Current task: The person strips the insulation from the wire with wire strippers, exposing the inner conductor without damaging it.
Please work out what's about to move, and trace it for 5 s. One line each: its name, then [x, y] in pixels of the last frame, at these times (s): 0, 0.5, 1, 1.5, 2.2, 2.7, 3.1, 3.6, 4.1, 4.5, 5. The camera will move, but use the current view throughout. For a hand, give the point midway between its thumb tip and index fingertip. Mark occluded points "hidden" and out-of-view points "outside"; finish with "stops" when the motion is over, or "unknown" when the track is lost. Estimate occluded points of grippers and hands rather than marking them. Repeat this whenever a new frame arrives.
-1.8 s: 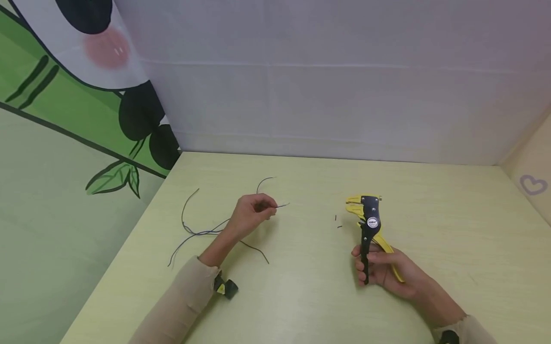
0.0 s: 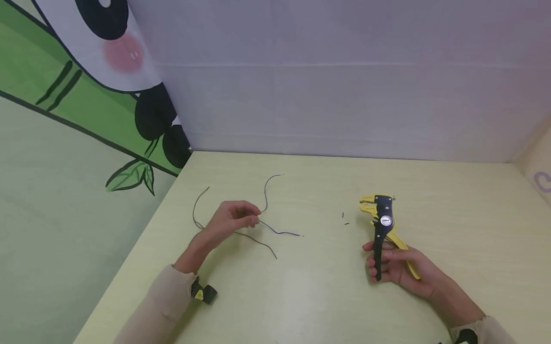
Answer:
left hand: [251, 216] [251, 226] [251, 232] [253, 239] [255, 241] [255, 241] [254, 240] [252, 233] [254, 230] [258, 227] [265, 219]

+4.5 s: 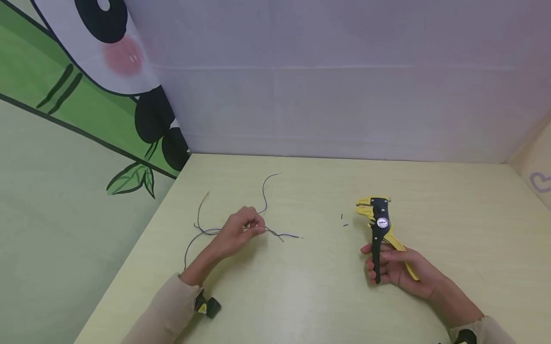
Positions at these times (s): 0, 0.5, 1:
thin black wire: [220, 233] [227, 231] [234, 230]
left hand: [258, 229] [265, 221] [279, 213]

